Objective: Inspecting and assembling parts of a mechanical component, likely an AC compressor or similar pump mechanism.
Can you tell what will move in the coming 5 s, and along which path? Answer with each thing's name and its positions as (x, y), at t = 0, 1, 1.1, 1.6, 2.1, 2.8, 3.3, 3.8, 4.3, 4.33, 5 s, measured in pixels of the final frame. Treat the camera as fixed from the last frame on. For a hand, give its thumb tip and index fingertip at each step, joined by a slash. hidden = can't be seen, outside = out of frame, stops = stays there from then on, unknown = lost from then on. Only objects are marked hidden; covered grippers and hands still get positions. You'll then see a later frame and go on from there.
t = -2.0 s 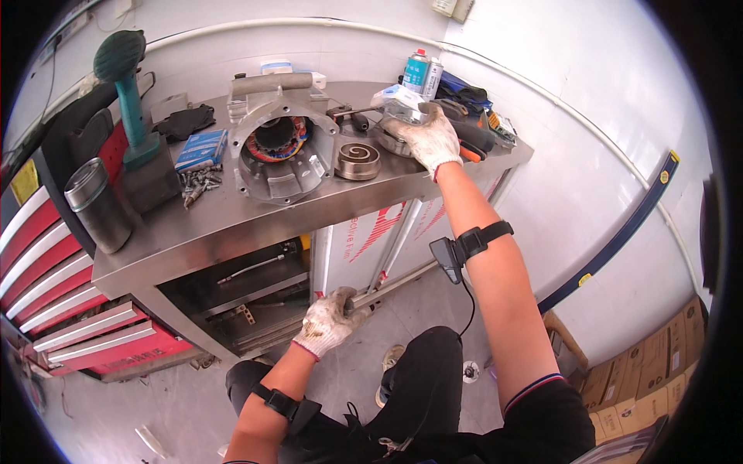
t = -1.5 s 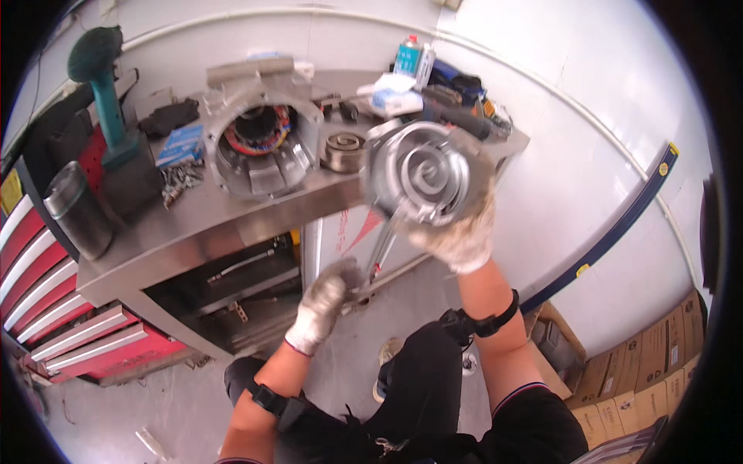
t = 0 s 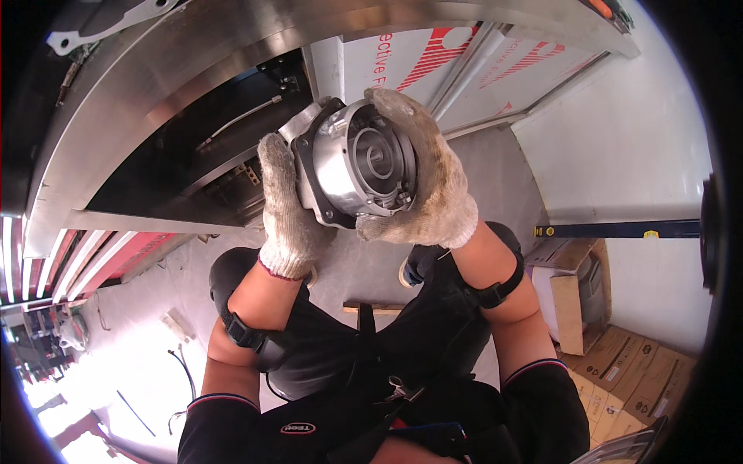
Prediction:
round aluminium scroll plate: (365, 159) (358, 163) (358, 165) (358, 168) (355, 164) (336, 157) (342, 142) (339, 143) (336, 176) stops
cast aluminium end cover: (302, 148) (303, 158) (301, 161) (304, 166) (300, 156) (336, 232) (337, 206) (334, 209) (283, 118) (284, 118) (288, 122)
black gasket: (313, 186) (326, 174) (325, 176) (328, 177) (314, 175) (332, 226) (331, 194) (328, 201) (261, 183) stops
small metal bushing: hidden hidden hidden hidden hidden hidden hidden hidden (375, 163) (375, 164) (381, 181)
left hand: (257, 137)/(325, 107) (277, 162)/(303, 105) (284, 174)/(303, 106) (298, 198)/(303, 105) (274, 153)/(308, 107) (248, 146)/(314, 117) (262, 143)/(346, 123) (268, 142)/(327, 125) (211, 154)/(284, 114) (209, 155)/(283, 114) (208, 154)/(311, 108)
right hand: (354, 230)/(380, 101) (355, 224)/(376, 104) (356, 223)/(374, 105) (355, 221)/(376, 108) (348, 235)/(379, 102) (353, 250)/(385, 98) (348, 228)/(387, 95) (345, 228)/(389, 95) (344, 232)/(374, 117) (344, 232)/(374, 117) (347, 237)/(375, 124)

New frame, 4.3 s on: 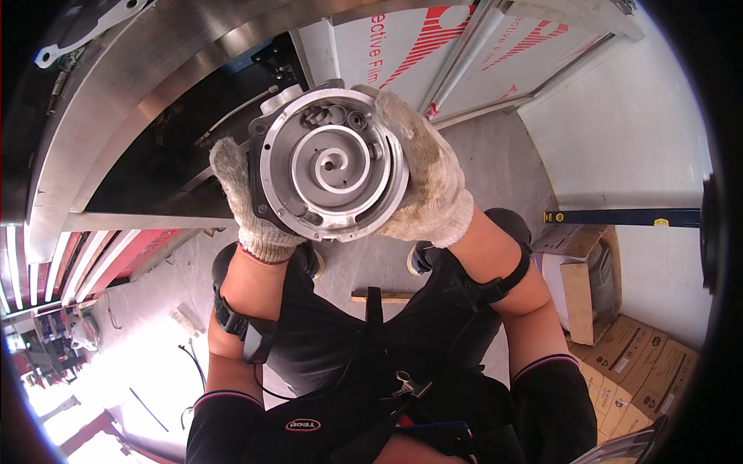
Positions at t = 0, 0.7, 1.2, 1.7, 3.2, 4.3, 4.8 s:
round aluminium scroll plate: (333, 164) (334, 168) (343, 144) (350, 137) (320, 151) (328, 143) (331, 170)
cast aluminium end cover: (275, 107) (279, 110) (286, 163) (295, 159) (271, 107) (323, 210) (281, 111)
black gasket: (255, 174) (257, 178) (294, 179) (305, 169) hidden (318, 201) (317, 196)
small metal bushing: (373, 148) (378, 166) hidden hidden hidden hidden (367, 151)
left hand: (203, 149)/(275, 103) (201, 148)/(301, 94) (240, 125)/(308, 91) (252, 120)/(316, 88) (219, 144)/(280, 99) (241, 133)/(301, 100) (226, 154)/(312, 99)
right hand: (343, 221)/(368, 100) (346, 226)/(369, 107) (343, 233)/(365, 94) (341, 220)/(372, 88) (341, 214)/(360, 107) (342, 204)/(366, 102) (357, 235)/(383, 113)

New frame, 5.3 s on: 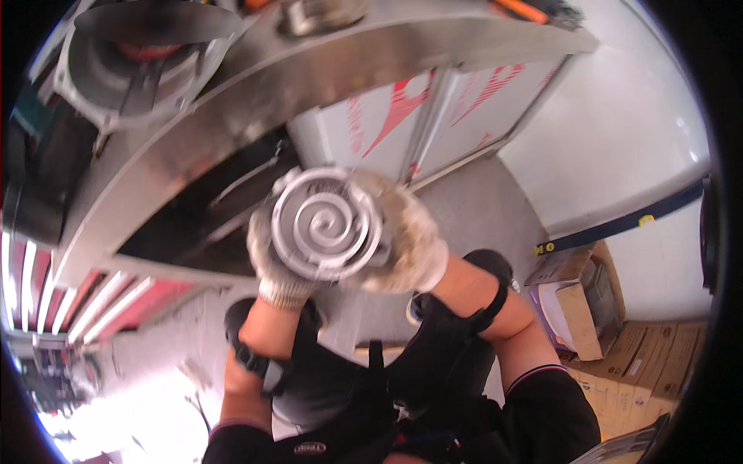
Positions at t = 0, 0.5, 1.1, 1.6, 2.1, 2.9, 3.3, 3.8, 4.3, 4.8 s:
round aluminium scroll plate: (326, 224) (329, 198) (323, 189) (288, 176) (275, 175) (268, 175) (247, 173) (257, 173) (250, 171) (297, 185)
cast aluminium end cover: (284, 186) (314, 252) (313, 241) (294, 224) (286, 215) (277, 214) (258, 215) (266, 215) (262, 213) (296, 243)
black gasket: (315, 250) (314, 246) (313, 233) (294, 213) (282, 204) (273, 205) (256, 206) (265, 208) (259, 205) (288, 222)
black and red screwdriver: outside outside hidden hidden (450, 226) (419, 214) (409, 217) (399, 225) (389, 222) (538, 142)
left hand: (244, 214)/(290, 180) (261, 193)/(316, 165) (252, 191)/(311, 158) (225, 191)/(296, 150) (222, 189)/(295, 150) (214, 193)/(274, 149) (191, 193)/(239, 144) (204, 190)/(245, 149) (199, 192)/(240, 149) (227, 192)/(265, 155)
right hand: (350, 281)/(352, 186) (426, 147)/(479, 73) outside outside (486, 242)/(546, 138) (531, 236)/(436, 141) (431, 239)/(407, 204) (406, 250)/(399, 215) (397, 247)/(388, 212) (518, 164)/(508, 124)

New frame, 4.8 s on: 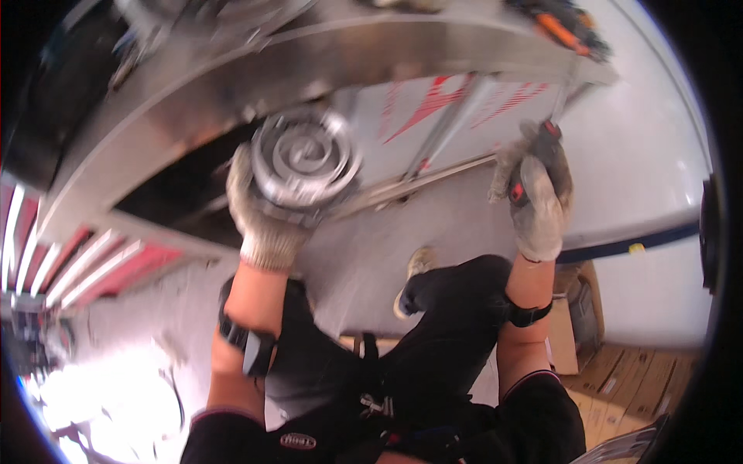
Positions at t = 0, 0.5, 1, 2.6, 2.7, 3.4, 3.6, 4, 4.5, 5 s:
round aluminium scroll plate: (305, 155) (336, 161) (347, 161) (408, 144) (408, 143) (406, 142) (407, 142) (398, 145) (417, 148) (412, 149)
cast aluminium end cover: (296, 213) (319, 216) (314, 200) (344, 188) (343, 188) (341, 188) (342, 188) (341, 189) (343, 193) (343, 195)
black gasket: (290, 191) (321, 212) (320, 200) (395, 149) (395, 148) (406, 139) (407, 140) (395, 143) (414, 144) (410, 146)
black and red screwdriver: (544, 145) outside outside hidden hidden hidden hidden hidden hidden hidden
left hand: (234, 154)/(278, 121) (271, 150)/(320, 126) (286, 145)/(325, 127) (281, 151)/(338, 139) (282, 151)/(339, 139) (283, 153)/(341, 142) (280, 155)/(339, 141) (281, 155)/(338, 140) (268, 164)/(330, 135) (265, 164)/(331, 137)
right hand: (523, 164)/(517, 126) outside (394, 163)/(441, 38) (409, 151)/(412, 108) (406, 150)/(413, 107) (463, 122)/(409, 98) (460, 122)/(411, 104) (445, 128)/(401, 101) (476, 128)/(428, 100) (467, 140)/(425, 103)

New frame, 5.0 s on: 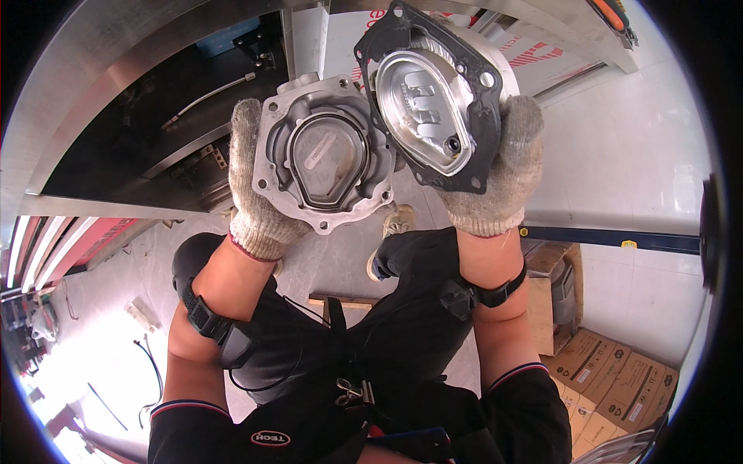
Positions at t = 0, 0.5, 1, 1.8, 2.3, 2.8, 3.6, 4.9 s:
round aluminium scroll plate: (430, 103) (427, 103) (435, 115) (436, 117) (432, 116) (427, 110) (424, 93) (356, 126)
cast aluminium end cover: (325, 153) (324, 155) (321, 157) (324, 158) (325, 158) (327, 158) (327, 154) (299, 163)
black gasket: (427, 99) (426, 98) (436, 108) (436, 110) (432, 109) (427, 106) (425, 88) (303, 138)
left hand: (224, 114)/(314, 77) (224, 116)/(311, 79) (220, 121)/(307, 81) (222, 116)/(319, 81) (221, 116)/(324, 84) (224, 113)/(325, 83) (237, 103)/(325, 82) (262, 109)/(332, 89)
right hand: (522, 109)/(448, 47) (516, 110)/(441, 48) (538, 120)/(449, 51) (540, 124)/(445, 51) (530, 118)/(439, 55) (482, 117)/(431, 59) (503, 72)/(431, 42) (322, 194)/(361, 59)

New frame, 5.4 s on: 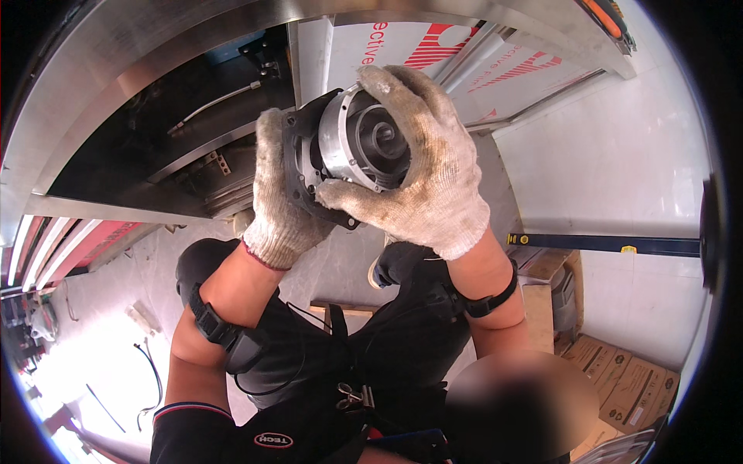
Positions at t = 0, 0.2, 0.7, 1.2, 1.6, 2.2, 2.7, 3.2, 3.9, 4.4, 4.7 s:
round aluminium scroll plate: (367, 137) (370, 136) (399, 124) (369, 143) (359, 147) (342, 125) (353, 138) (345, 134) (334, 132) (338, 136) (334, 139)
cast aluminium end cover: (308, 165) (309, 162) (334, 157) (309, 163) (301, 175) (309, 189) (326, 194) (326, 194) (313, 192) (317, 188) (314, 183)
black gasket: (301, 162) (301, 162) (334, 157) (311, 157) (301, 170) (309, 184) (325, 189) (326, 188) (314, 187) (318, 184) (315, 179)
small metal bushing: hidden hidden hidden hidden hidden hidden (388, 123) (388, 108) (413, 97) hidden hidden
left hand: (249, 117)/(341, 103) (264, 110)/(348, 98) (268, 110)/(337, 95) (283, 109)/(341, 102) (270, 115)/(334, 104) (263, 110)/(318, 97) (281, 117)/(332, 99) (272, 119)/(322, 104) (263, 117)/(303, 99) (279, 111)/(315, 107) (325, 133)/(311, 102)
right hand: (339, 189)/(368, 77) (345, 185)/(373, 79) (363, 171)/(411, 66) (338, 191)/(370, 84) (335, 200)/(366, 83) (348, 190)/(384, 73) (390, 144)/(394, 114) (394, 121)/(396, 106) (436, 99)/(408, 78) (377, 95)/(365, 95) (368, 102)/(351, 112)

